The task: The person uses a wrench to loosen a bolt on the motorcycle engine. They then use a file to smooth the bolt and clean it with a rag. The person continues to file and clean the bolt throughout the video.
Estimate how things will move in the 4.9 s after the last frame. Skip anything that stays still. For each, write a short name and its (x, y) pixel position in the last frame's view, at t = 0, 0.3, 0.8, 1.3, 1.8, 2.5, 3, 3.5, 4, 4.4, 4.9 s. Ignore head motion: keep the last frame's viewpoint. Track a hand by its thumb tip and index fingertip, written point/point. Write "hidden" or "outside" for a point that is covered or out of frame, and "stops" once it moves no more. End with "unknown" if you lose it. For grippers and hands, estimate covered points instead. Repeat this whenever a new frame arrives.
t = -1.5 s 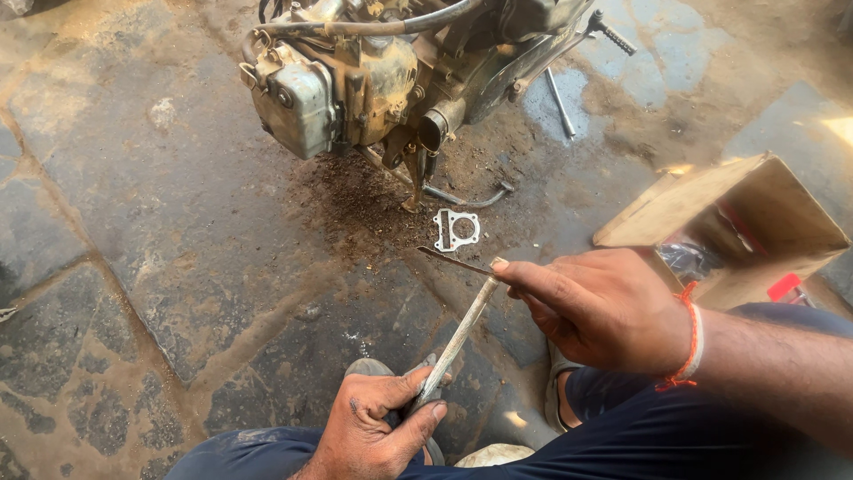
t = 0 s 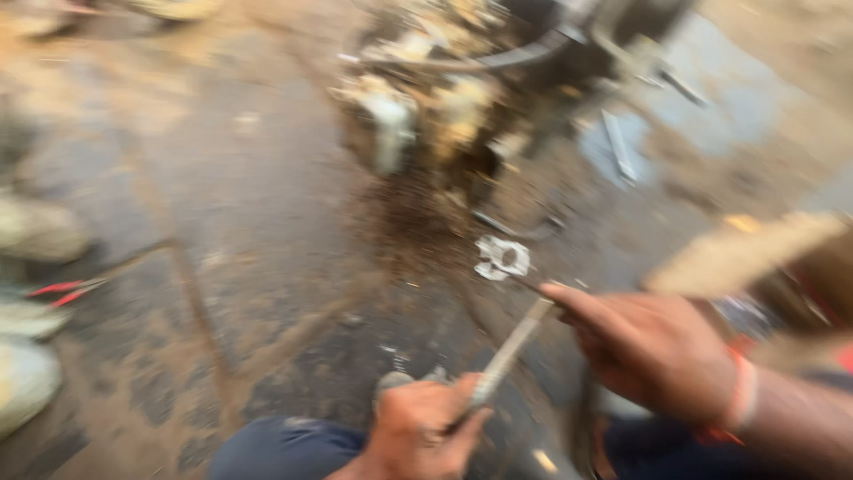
long metal bolt: (503, 363) (527, 358) (544, 347) (523, 330) (529, 334) (530, 342) (518, 344) (526, 337) (523, 343) (517, 347) (508, 356)
thin metal file blade: (536, 289) (548, 273) (584, 264) (574, 253) (572, 258) (580, 267) (576, 267) (557, 264) (562, 269) (563, 267) (558, 276)
left hand: (478, 417)/(478, 379) (504, 425)/(499, 400) (495, 405)/(517, 402) (512, 394)/(516, 409) (514, 397)/(526, 383) (501, 405)/(528, 388) (494, 407)/(515, 415) (514, 397)/(521, 405) (516, 404)/(526, 373) (503, 402)/(527, 390) (489, 400)/(519, 408)
right hand: (586, 333)/(551, 277) (602, 312)/(584, 277) (614, 286)/(605, 270) (603, 282)/(592, 261) (614, 279)/(602, 257) (610, 290)/(598, 263) (604, 287)/(596, 262) (600, 292)/(584, 269) (599, 303)/(583, 276) (604, 294)/(589, 273) (600, 294)/(581, 274)

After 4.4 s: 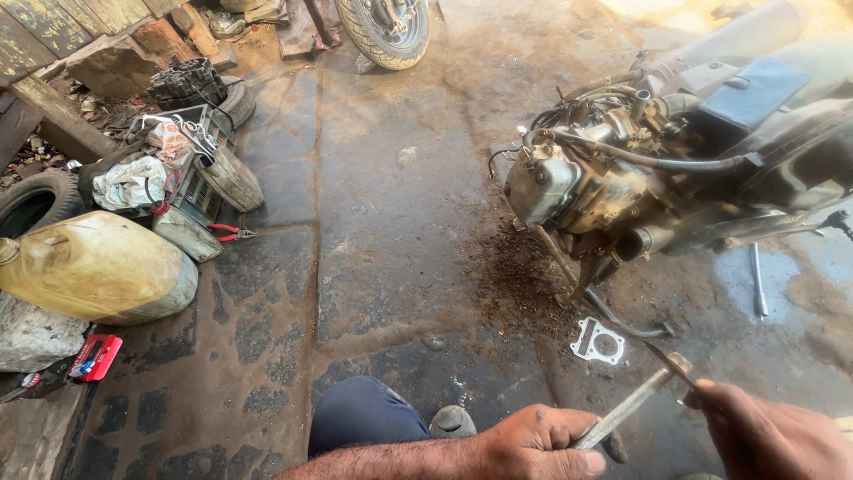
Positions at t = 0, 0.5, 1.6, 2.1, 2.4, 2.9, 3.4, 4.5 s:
long metal bolt: (618, 415) (609, 417) (561, 392) (560, 395) (567, 397) (572, 407) (577, 412) (579, 417)
thin metal file blade: (674, 368) (669, 373) (652, 377) (670, 381) (670, 368) (650, 363) (640, 363) (626, 362)
left hand: (593, 456)/(612, 461) (581, 446)/(601, 472) (534, 411)/(560, 448) (545, 421)/(568, 445) (556, 433)/(582, 429) (559, 448)/(580, 421) (551, 448)/(579, 415) (549, 450)/(573, 403)
right hand: (713, 412)/(703, 383) (710, 408)/(697, 380) (704, 416)/(686, 386) (726, 407)/(708, 383) (721, 402)/(706, 375) (710, 405)/(687, 372) (700, 409)/(678, 372) (686, 415)/(661, 366)

